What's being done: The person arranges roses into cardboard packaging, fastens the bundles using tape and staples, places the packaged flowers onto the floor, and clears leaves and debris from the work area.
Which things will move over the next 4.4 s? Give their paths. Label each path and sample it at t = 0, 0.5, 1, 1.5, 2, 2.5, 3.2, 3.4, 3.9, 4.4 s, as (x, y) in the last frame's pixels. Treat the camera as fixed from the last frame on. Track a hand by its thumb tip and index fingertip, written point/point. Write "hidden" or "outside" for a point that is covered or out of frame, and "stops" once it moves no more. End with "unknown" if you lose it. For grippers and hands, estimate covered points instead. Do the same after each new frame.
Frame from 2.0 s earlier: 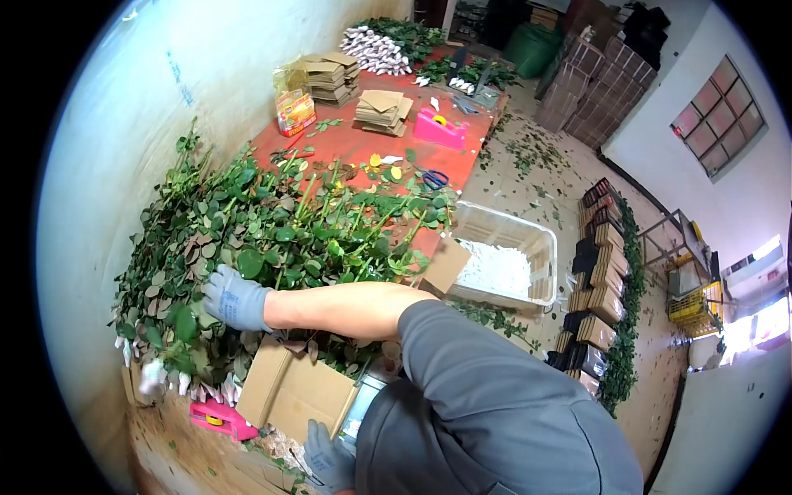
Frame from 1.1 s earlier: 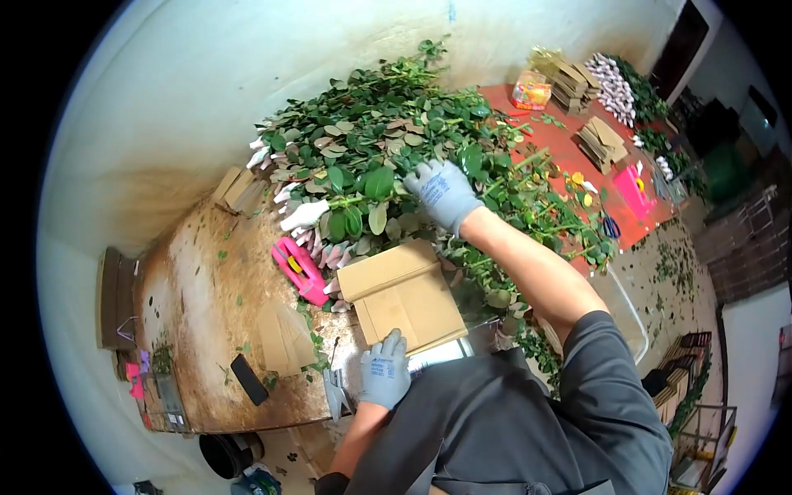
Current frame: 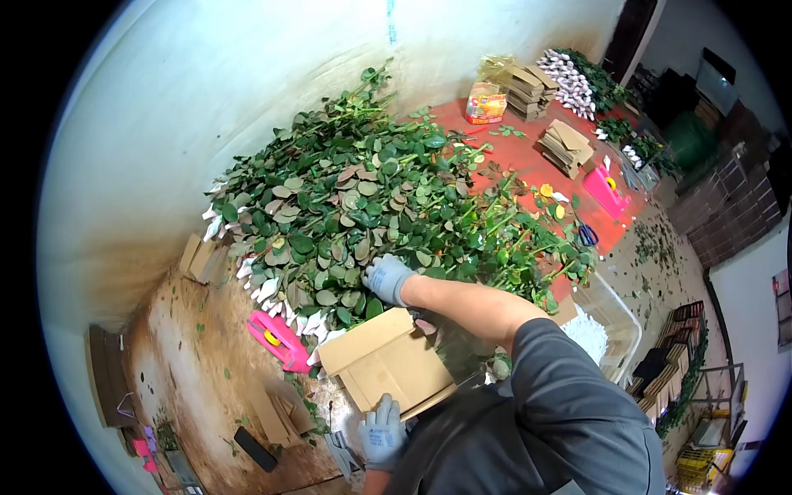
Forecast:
long-stemmed pink rose: hidden hidden (380, 276) (344, 198) (335, 175) (436, 347) (437, 363) (440, 370) (442, 385) (442, 385)
white mesh bud sleeve: hidden hidden hidden (244, 221) (228, 233) (364, 395) (367, 393) (368, 403) (375, 417) (377, 421)
left hand: (402, 421)/(394, 403) (400, 422)/(395, 404) (401, 424)/(395, 406) (400, 424)/(395, 406) (401, 424)/(395, 406) (399, 426)/(392, 407) (398, 425)/(394, 410) (398, 425)/(395, 415) (369, 424)/(362, 413) (368, 430)/(362, 430)
right hand: (374, 286)/(375, 285) (379, 276)/(374, 270) (377, 273)/(375, 268) (357, 205)/(345, 186) (359, 186)/(345, 175) (447, 351)/(441, 342) (385, 390)/(386, 382) (385, 399)/(382, 389) (393, 409)/(385, 403) (391, 408)/(383, 404)

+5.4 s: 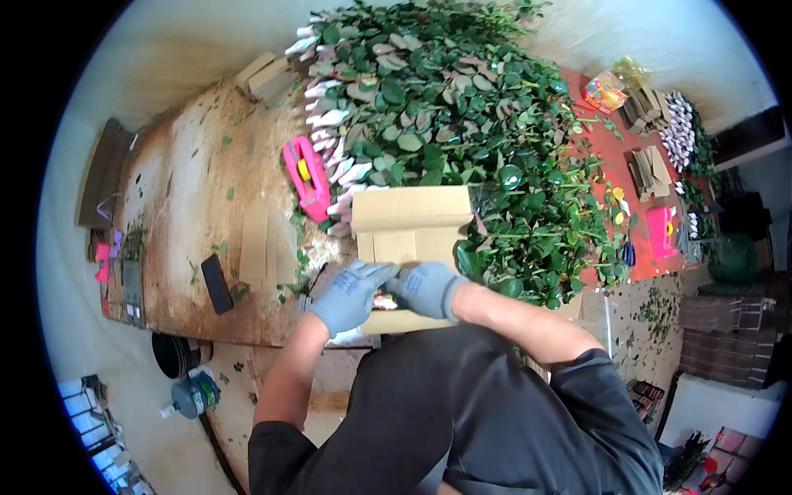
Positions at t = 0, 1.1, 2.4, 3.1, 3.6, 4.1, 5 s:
bunch of leafy sleeved roses: hidden hidden hidden (469, 164) (465, 75) (471, 101) (481, 162)
left hand: (374, 291)/(392, 268) (400, 315)/(406, 303) stops
right hand: (402, 292)/(393, 286) (440, 197)/(436, 185) (450, 177)/(446, 171) (466, 178)/(456, 165) (490, 83)/(484, 70) (495, 106)/(490, 92) (472, 165)/(469, 155)

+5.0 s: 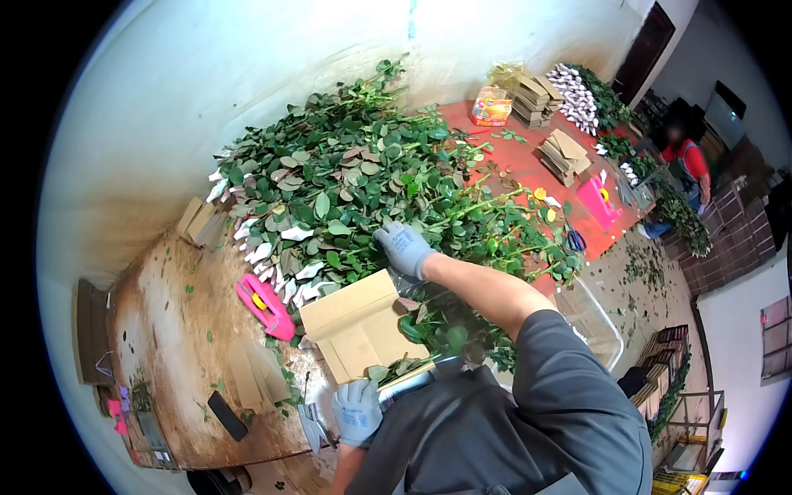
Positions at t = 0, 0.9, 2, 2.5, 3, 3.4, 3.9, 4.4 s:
leafy rose with white bud sleeve: hidden (378, 241) (373, 142) (361, 193) (392, 250) (402, 268) hidden hidden
pair of long-stemmed pink roses: hidden hidden hidden hidden hidden hidden (389, 172) (413, 335)
white mesh bud sleeve: hidden hidden hidden hidden hidden hidden (311, 204) (345, 378)
white mesh bud sleeve: hidden hidden hidden hidden hidden hidden (306, 191) (335, 362)
right hand: (384, 248)/(378, 240) (378, 234)/(375, 231) (360, 144)/(359, 133) (355, 206)/(342, 190) (390, 262)/(378, 249) (396, 271)/(386, 254) (386, 176)/(382, 167) (413, 342)/(396, 331)

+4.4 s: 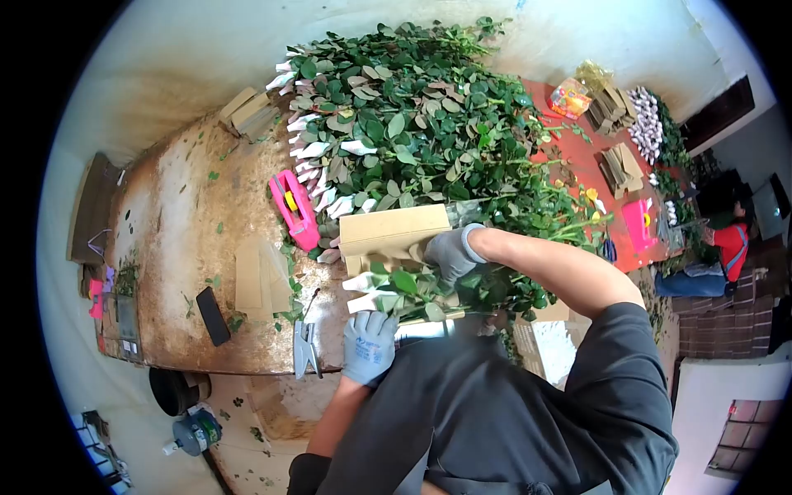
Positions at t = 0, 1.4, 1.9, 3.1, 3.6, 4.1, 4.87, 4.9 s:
long-stemmed pink rose: hidden hidden hidden hidden hidden hidden (434, 156) (435, 139)
white mesh bud sleeve: (365, 303) (374, 302) (312, 295) hidden hidden hidden hidden hidden
white mesh bud sleeve: hidden hidden hidden hidden hidden hidden (366, 150) (364, 133)
left hand: (393, 330)/(392, 321) (360, 308)/(360, 296) (297, 309)/(291, 301) (358, 290)/(358, 284) (365, 324)/(367, 294) (387, 329)/(393, 295) stops
right hand: (451, 285)/(434, 270) (399, 300)/(394, 291) (397, 301)/(390, 290) (392, 290)/(385, 277) (388, 290)/(384, 275) (394, 285)/(388, 276) (439, 149)/(438, 148) (444, 139)/(442, 135)

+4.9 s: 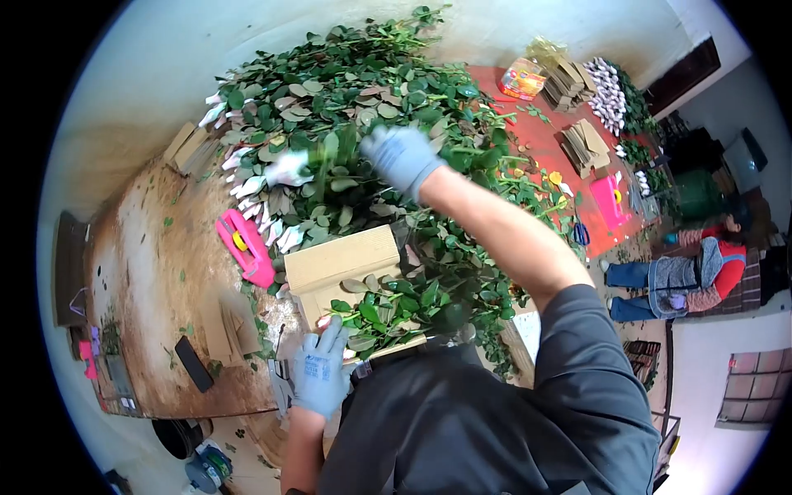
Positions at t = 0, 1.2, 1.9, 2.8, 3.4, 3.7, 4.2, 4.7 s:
long-stemmed pink rose: (371, 153) (402, 281) stops
long-stemmed pink rose: hidden hidden hidden hidden hidden hidden (378, 198) (392, 224)
white mesh bud sleeve: (287, 170) (326, 301) (328, 305) (274, 323) stops
left hand: (348, 367)/(345, 331) (346, 365)/(338, 335) (299, 323)/(298, 317) (345, 351)/(341, 321) stops
right hand: (377, 155)/(375, 151) (343, 299)/(338, 290) (346, 301)/(338, 292) (335, 301)/(333, 295) (374, 209)/(375, 208) (386, 232)/(386, 231) (363, 193)/(356, 177) (389, 242)/(390, 238)

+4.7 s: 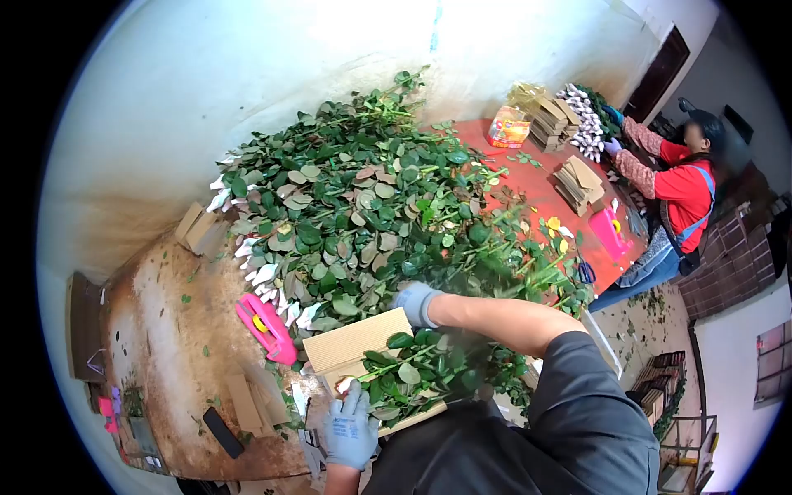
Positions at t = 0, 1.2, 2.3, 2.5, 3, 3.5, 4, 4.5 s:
long-stemmed pink rose: (402, 299) (386, 286) (398, 339) (417, 339) (410, 360) (410, 351) (418, 350) (410, 352)
white mesh bud sleeve: hidden hidden (304, 372) (333, 369) (335, 383) (338, 373) (343, 372) hidden
left hand: (375, 423)/(365, 396) (374, 422)/(366, 395) (371, 420)/(362, 399) (372, 420)/(364, 402) (371, 423)/(363, 411) (370, 419)/(361, 397) (330, 386)/(330, 381) (333, 409)/(327, 398)
right hand: (401, 317)/(402, 312) (381, 285)/(381, 282) (435, 342)/(423, 331) (446, 337)/(441, 330) (354, 391)/(352, 380) (363, 374)/(360, 367) stops

